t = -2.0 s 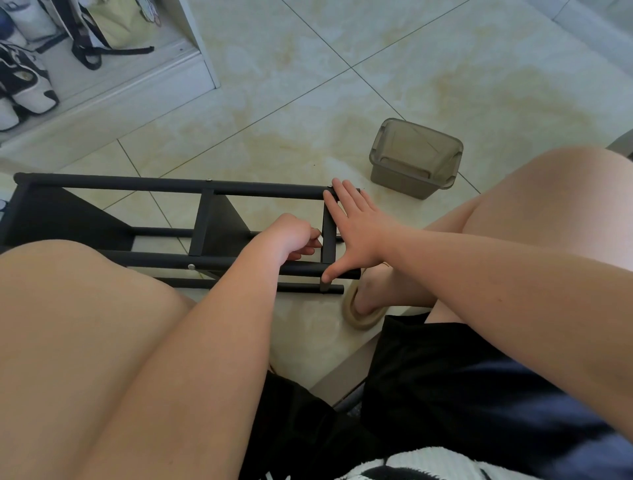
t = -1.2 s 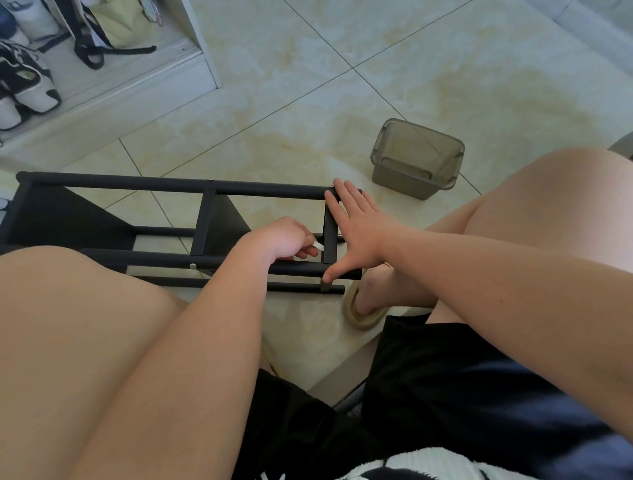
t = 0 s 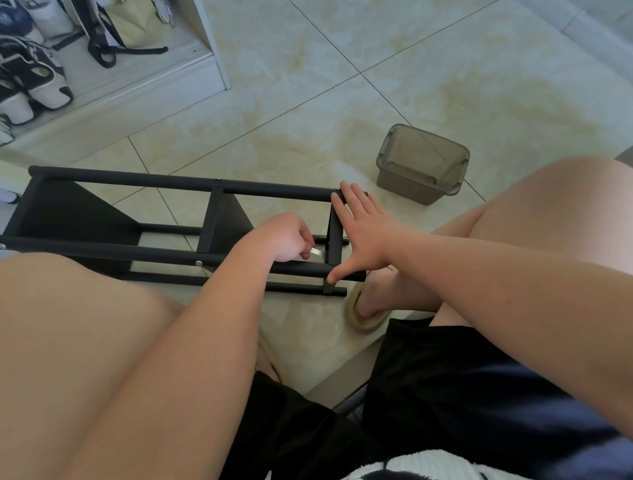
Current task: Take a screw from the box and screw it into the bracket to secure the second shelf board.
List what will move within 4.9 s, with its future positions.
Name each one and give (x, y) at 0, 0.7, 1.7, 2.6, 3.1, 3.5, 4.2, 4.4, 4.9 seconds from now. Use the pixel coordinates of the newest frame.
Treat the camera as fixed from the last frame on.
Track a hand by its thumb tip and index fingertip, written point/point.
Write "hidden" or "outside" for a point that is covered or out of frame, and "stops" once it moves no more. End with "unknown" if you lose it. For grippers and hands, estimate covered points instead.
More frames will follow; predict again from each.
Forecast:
small silver wrench: (315, 251) (324, 238) (325, 237) (324, 241) (320, 246) (319, 252) (315, 255) (318, 250) (324, 237)
left hand: (306, 250)/(316, 250) (325, 230)/(324, 228) (322, 228)/(326, 233) (317, 236)/(323, 245) (312, 237)/(319, 243) (310, 252)/(313, 262) (305, 252)/(312, 251) (313, 247)/(323, 250) (323, 228)/(321, 226)

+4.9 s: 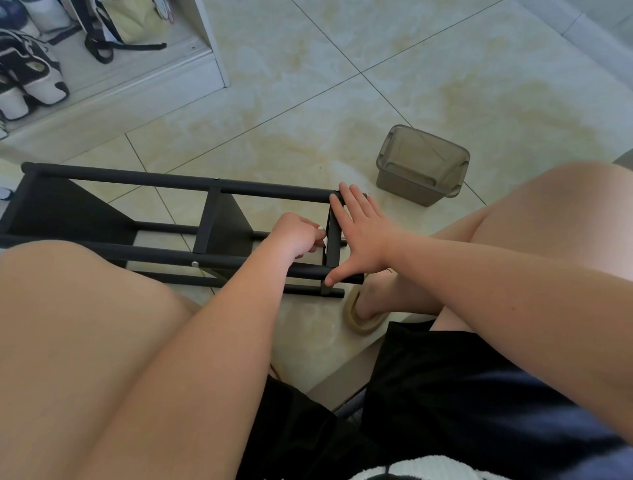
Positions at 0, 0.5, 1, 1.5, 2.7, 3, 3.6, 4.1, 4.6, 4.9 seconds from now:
black three-tier shelf rack: (208, 229) (207, 227) (208, 228) (208, 228) (206, 230) (206, 230) (206, 213) (218, 200) (263, 210) (267, 213)
small silver wrench: (323, 239) (324, 240) (323, 242) (322, 244) (318, 255) (318, 258) (232, 184) (233, 194) (279, 198) (267, 217)
left hand: (323, 230)/(321, 227) (321, 231)/(322, 232) (319, 234)/(323, 241) (314, 235)/(321, 239) (304, 255)/(305, 261) (301, 255)/(303, 267) (214, 194)/(218, 190) (215, 199)/(222, 202) (260, 201)/(269, 204) (248, 224)/(255, 223)
right hand: (320, 280)/(334, 191) (320, 281)/(334, 191) (320, 281)/(333, 191) (319, 281)/(334, 191) (320, 282)/(334, 191) (319, 280)/(334, 191) (332, 228)/(336, 161) (301, 211)/(285, 183) (347, 204)/(339, 194) (314, 221)/(312, 208)

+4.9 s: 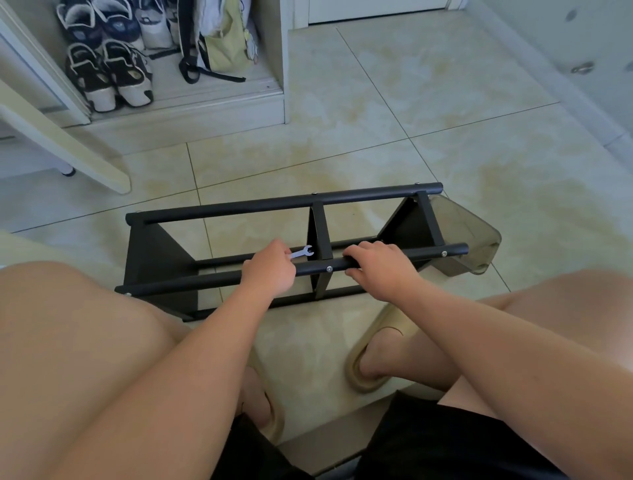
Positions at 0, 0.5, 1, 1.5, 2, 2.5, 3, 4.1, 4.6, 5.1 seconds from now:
black three-tier shelf rack: (302, 249) (310, 263) (307, 258) stops
small silver wrench: (301, 253) (310, 269) (311, 269) (316, 274) (324, 265) (326, 255) (325, 253) (324, 261) (324, 267) (319, 269)
left hand: (282, 255)/(288, 256) (288, 276)/(296, 282) (287, 279)/(293, 287) (302, 272)/(313, 274) (319, 254)/(320, 257) (324, 245)/(322, 246) (323, 245)/(322, 246) (314, 261)/(323, 262) (318, 270)/(323, 272) (312, 267)/(320, 268)
right hand: (345, 268)/(344, 254) (348, 294)/(358, 276) (332, 290)/(322, 223) (329, 288)/(321, 224) (329, 287)/(331, 215) stops

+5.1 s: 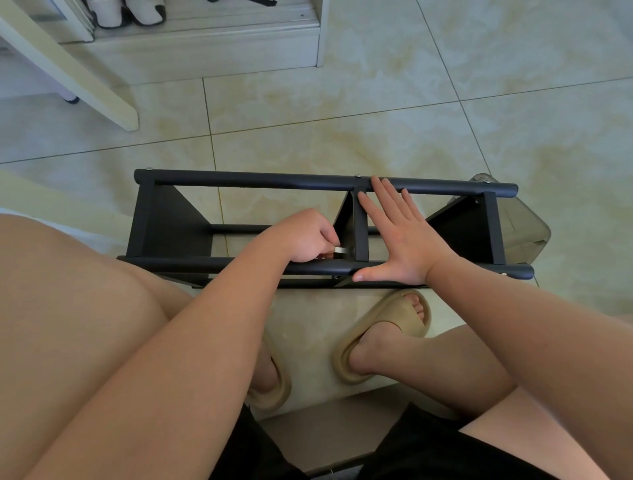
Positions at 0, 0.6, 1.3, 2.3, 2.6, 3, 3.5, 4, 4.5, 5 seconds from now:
small silver wrench: (339, 250) (349, 238) (349, 234) (347, 241) (346, 243) (346, 248) (337, 253) (349, 240) (348, 231) (349, 234)
left hand: (331, 246)/(342, 250) (348, 232)/(348, 229) (346, 224)/(348, 225) (338, 233)/(345, 237) (335, 240)/(343, 244) (335, 250)/(344, 252) (327, 250)/(333, 257) (348, 229)/(351, 232) (345, 220)/(346, 222) (347, 222)/(348, 225)

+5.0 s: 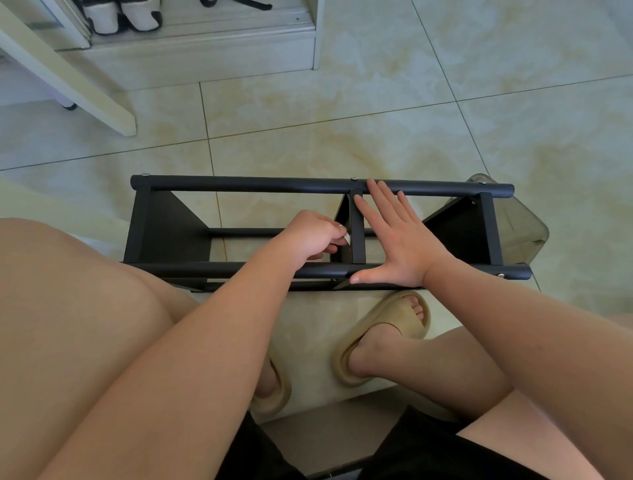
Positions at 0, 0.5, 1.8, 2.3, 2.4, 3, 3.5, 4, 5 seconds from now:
small silver wrench: (346, 237) (344, 240) (343, 254) (337, 255) (338, 252) (345, 236) (345, 235) (345, 228) (345, 239)
left hand: (343, 225)/(345, 228) (337, 228)/(342, 235) (332, 257)/(339, 259) (328, 252)/(336, 253) (329, 245)/(338, 247) (342, 227)/(343, 229) (344, 222)/(341, 225) (343, 218)/(341, 219) (337, 229)/(342, 235)

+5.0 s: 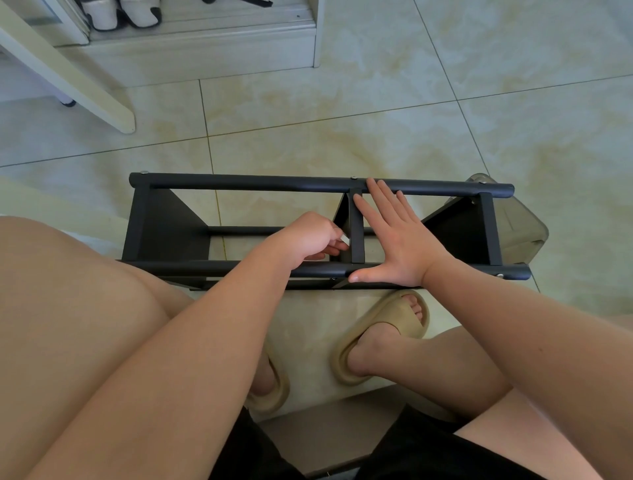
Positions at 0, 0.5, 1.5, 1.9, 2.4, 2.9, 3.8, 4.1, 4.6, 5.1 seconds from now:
black three-tier shelf rack: (325, 235) (326, 234) (327, 236) (327, 230) (312, 191) (286, 152) (289, 156) (283, 154) (272, 151) (272, 152)
small silver wrench: (344, 239) (343, 243) (342, 252) (334, 151) (287, 132) (278, 147) (274, 176) (283, 192) (298, 192) (299, 188)
left hand: (337, 228)/(342, 234) (333, 238)/(342, 242) (324, 254)/(324, 265) (302, 159)/(306, 164) (267, 140)/(269, 150) (261, 149)/(265, 148) (267, 168)/(267, 171) (279, 189)/(279, 190) (298, 188)/(298, 189) (299, 182)/(300, 186)
right hand: (344, 273)/(357, 192) (344, 274)/(357, 193) (346, 276)/(357, 193) (365, 211)/(365, 169) (353, 146)/(361, 151) (339, 162)/(338, 158) (305, 212)/(311, 155) (302, 208)/(309, 158) (301, 212)/(304, 160) (300, 212)/(303, 160)

